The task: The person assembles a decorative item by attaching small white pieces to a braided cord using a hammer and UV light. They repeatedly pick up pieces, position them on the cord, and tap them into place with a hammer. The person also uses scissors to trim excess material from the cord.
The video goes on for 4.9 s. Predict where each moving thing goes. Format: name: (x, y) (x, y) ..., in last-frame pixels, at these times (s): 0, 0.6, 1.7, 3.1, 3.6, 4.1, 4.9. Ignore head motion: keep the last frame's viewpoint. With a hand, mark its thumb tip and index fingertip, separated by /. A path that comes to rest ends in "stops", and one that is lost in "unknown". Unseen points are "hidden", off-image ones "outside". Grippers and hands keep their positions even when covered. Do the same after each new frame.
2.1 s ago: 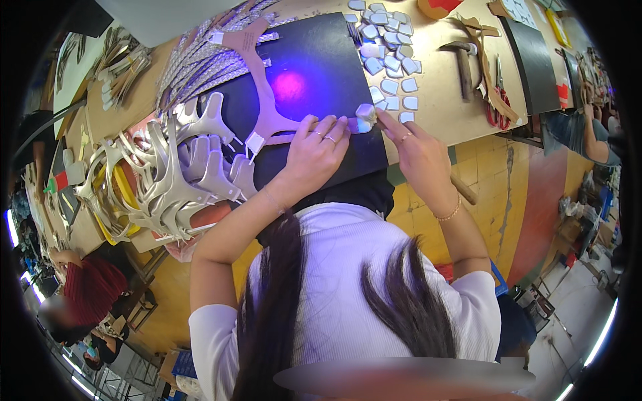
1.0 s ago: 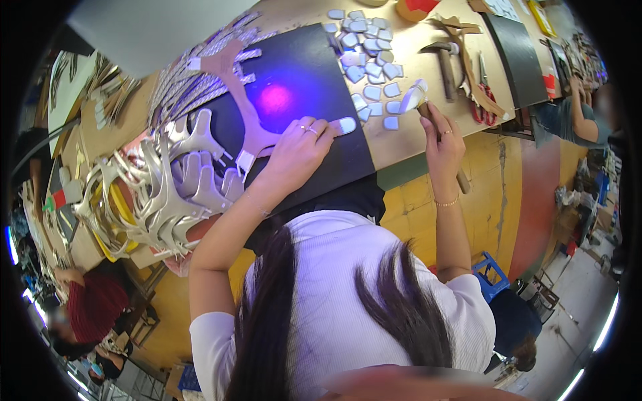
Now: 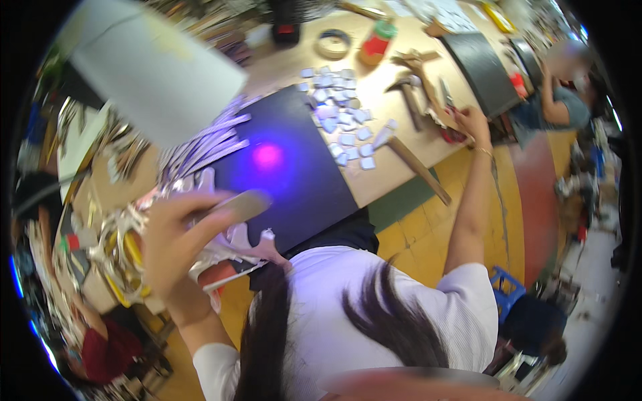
branched sandal upper with tan backing: (233, 233) (260, 228) (269, 235) (269, 239) (245, 230) (230, 223) (242, 219)
red-handled scissors: (450, 110) (451, 110) (341, 227) (357, 229) (383, 162) (419, 145) (398, 111)
left hand: (219, 215)/(222, 207) (284, 206)/(284, 194) (280, 232)/(274, 221) (277, 235)/(270, 232) (252, 192)/(253, 190) (240, 184)/(242, 180) (237, 242)/(233, 219)
right hand: (457, 111)/(462, 115) (456, 122)/(465, 125) (395, 272)/(361, 239) (378, 275)/(387, 223) (384, 187)/(391, 170) (417, 159)/(431, 152) (330, 188)/(329, 150)

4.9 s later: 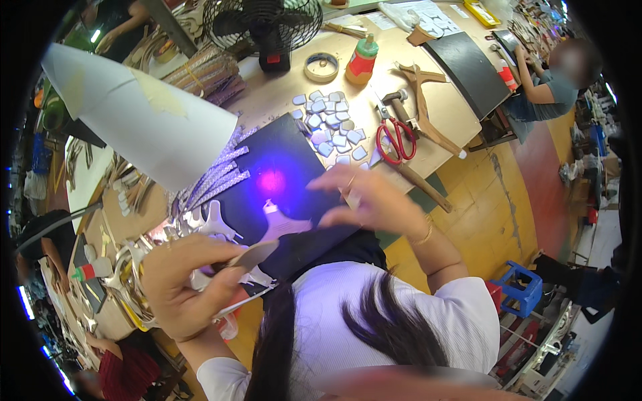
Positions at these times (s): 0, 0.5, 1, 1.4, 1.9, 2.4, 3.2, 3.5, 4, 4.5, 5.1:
branched sandal upper with tan backing: (251, 246) (372, 185) (498, 66) (439, 103) (401, 120) stops
branched silver sandal upper with tan backing: hidden hidden hidden hidden hidden (192, 263) (236, 242) (252, 228) (258, 248) (274, 240) (273, 237)
braided silver strap: hidden hidden hidden hidden hidden hidden hidden hidden (218, 163) (218, 163) (300, 165)
left hand: (243, 270)/(237, 250) (338, 272)/(335, 223) (308, 261)/(310, 221) (292, 253)/(294, 220) (204, 244)/(197, 225) (197, 262)/(191, 261) (242, 246)/(231, 236) (277, 222)/(267, 209) (275, 232)/(255, 216) (282, 219)/(276, 206) (278, 217)/(278, 203)
right hand: (329, 211)/(324, 175) (358, 221)/(345, 207) (467, 55)/(465, 48) (431, 103)/(429, 95) (468, 141)/(474, 135) (390, 120)/(392, 108) (324, 145)/(327, 132) (280, 152)/(279, 141) (253, 155)/(255, 141) (251, 163)/(253, 154) (305, 120)/(298, 115)

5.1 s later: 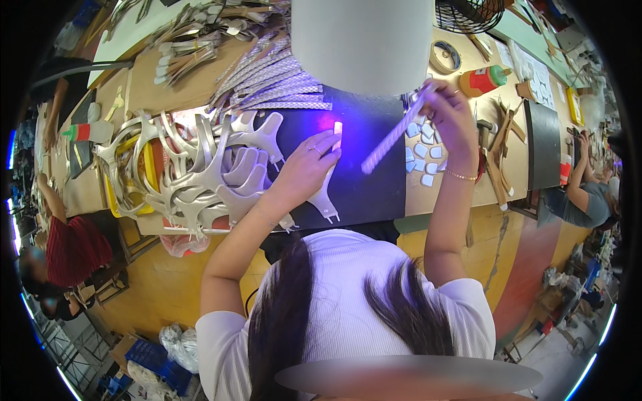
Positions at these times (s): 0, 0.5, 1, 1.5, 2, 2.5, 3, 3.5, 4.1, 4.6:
braided silver strap: (395, 132) (346, 168) stops
small white rounded tab: hidden hidden hidden hidden hidden hidden hidden hidden (430, 128) (397, 170)
left hand: (330, 164)/(338, 151) (331, 165)/(343, 150) (330, 169)/(345, 153) (331, 168)/(339, 149) (331, 167)/(340, 149) (330, 168)/(340, 149) (331, 168)/(339, 150) (342, 169)/(341, 151) stops
right hand: (421, 95)/(415, 86) (349, 134)/(355, 120) (355, 151)/(351, 136) (353, 157)/(346, 141) (354, 158)/(344, 142) (354, 158)/(345, 142) (352, 161)/(346, 144) (410, 138)/(413, 125) (427, 131)/(427, 123) (404, 160)/(406, 155)

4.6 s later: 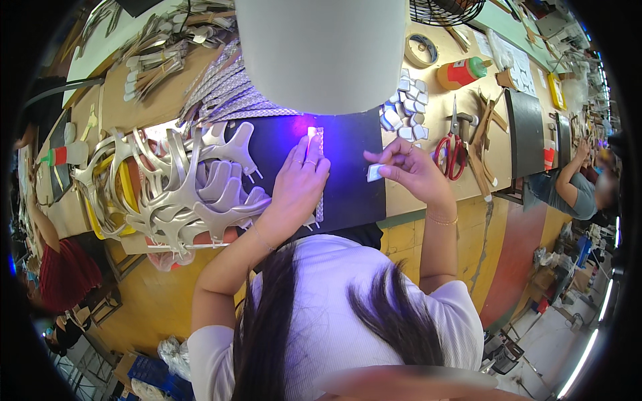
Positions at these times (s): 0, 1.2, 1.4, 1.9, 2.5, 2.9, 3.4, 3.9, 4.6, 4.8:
right hand: (382, 162)/(384, 156) (324, 124)/(324, 122) (322, 125)/(322, 123) (320, 124)/(320, 122) (339, 127)/(335, 120) (331, 160)/(326, 139) (329, 163)/(323, 139) (330, 168)/(325, 138) (321, 179)/(322, 140) (323, 181)/(323, 140)

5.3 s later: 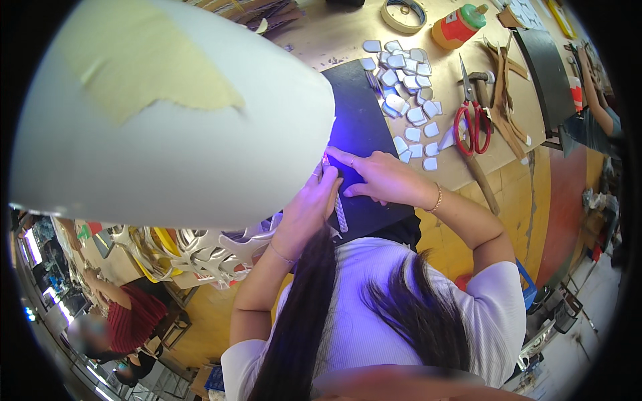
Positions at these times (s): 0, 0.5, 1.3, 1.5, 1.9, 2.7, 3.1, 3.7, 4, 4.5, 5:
wooden-handled hammer with white wrapped head: (475, 167) (475, 167) (475, 167) (475, 167) (475, 171) (476, 167) (450, 172) (408, 149) (430, 160) (380, 157) (364, 166)
braided silver strap: (334, 190) (335, 191) (335, 188) (335, 186) (333, 183) stops
small white rounded tab: hidden hidden hidden hidden hidden hidden (408, 147) (357, 136) (359, 138) hidden hidden
left hand: (340, 183)/(330, 171) (337, 180)/(335, 172) (336, 178)/(337, 167) (335, 176)/(336, 166) (335, 172)/(333, 164) (337, 170)/(330, 165) (334, 171)/(336, 155) (357, 171)/(350, 139) (356, 171)/(343, 138) (343, 167)/(333, 153) (344, 168)/(333, 155)
right hand: (350, 191)/(329, 147) (357, 155)/(331, 133) (373, 148)/(352, 128) (446, 142)/(445, 119) (460, 147)/(471, 138) (475, 172)/(481, 165) (444, 179)/(456, 171) (410, 155)/(421, 142) (424, 156)/(420, 153) (383, 152)/(379, 132) (369, 165)/(360, 136)

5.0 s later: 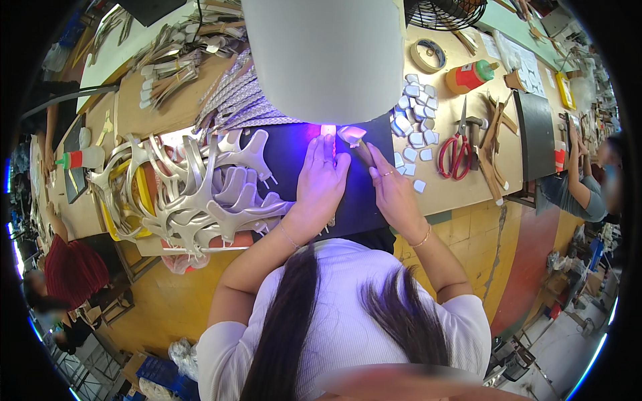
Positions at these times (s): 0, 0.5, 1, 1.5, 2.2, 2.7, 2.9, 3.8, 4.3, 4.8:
wooden-handled hammer with white wrapped head: (371, 163) (373, 163) (365, 164) (377, 156) (369, 153) (356, 157) (366, 151) (377, 158) (402, 159) (418, 171)
braided silver strap: (333, 177) (333, 178) (332, 181) (333, 180) (333, 180) (333, 180) (333, 180) (332, 179) (331, 181) (354, 190)
small white rounded tab: (328, 128) (329, 129) (328, 133) (330, 130) (331, 129) (331, 129) (331, 128) (330, 129) (329, 129) (366, 157)
left hand: (343, 170)/(338, 155) (342, 175)/(338, 148) (343, 174)/(332, 146) (342, 175)/(335, 156) (342, 174)/(336, 157) (342, 173)/(336, 155) (342, 174)/(336, 157) (339, 173)/(335, 156) (313, 215)/(328, 187) (316, 225)/(340, 199)
right hand: (369, 170)/(369, 142) (373, 167)/(371, 141) (367, 168)/(364, 144) (373, 163)/(371, 134) (367, 159)/(362, 129) (358, 157)/(348, 129) (366, 157)/(358, 125) (370, 159)/(366, 129) (400, 158)/(398, 138) (413, 168)/(413, 147)

